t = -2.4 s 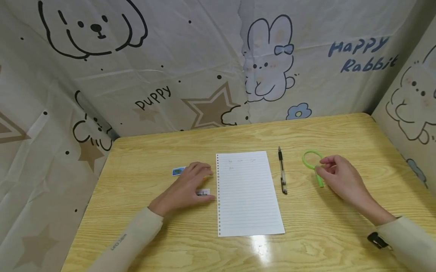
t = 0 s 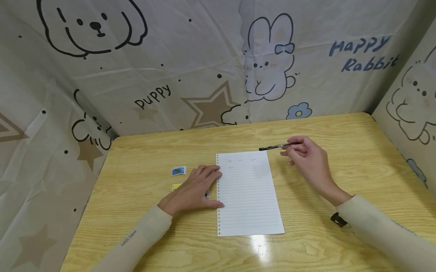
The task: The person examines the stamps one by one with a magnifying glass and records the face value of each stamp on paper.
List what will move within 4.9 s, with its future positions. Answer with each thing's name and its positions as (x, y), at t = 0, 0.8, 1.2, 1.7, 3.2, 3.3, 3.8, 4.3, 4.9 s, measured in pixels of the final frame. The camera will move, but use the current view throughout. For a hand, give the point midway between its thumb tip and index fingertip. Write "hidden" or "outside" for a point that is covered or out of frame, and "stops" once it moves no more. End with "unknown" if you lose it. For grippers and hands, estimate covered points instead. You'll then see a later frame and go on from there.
black gel pen: (281, 146) (305, 140) (297, 144) (279, 153) (261, 155) (261, 155) (263, 155) (263, 156) (267, 153)
right hand: (285, 145) (287, 144) (276, 147) (258, 154) (246, 160) (246, 160) (248, 160) stops

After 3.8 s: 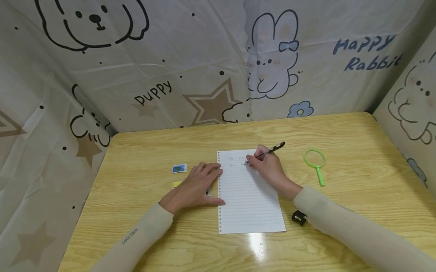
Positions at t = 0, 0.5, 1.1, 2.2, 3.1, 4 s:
black gel pen: (265, 153) (264, 154) (269, 151) (279, 154) (299, 158) (296, 169)
right hand: (250, 158) (250, 158) (251, 156) (271, 149) (287, 156) (285, 171)

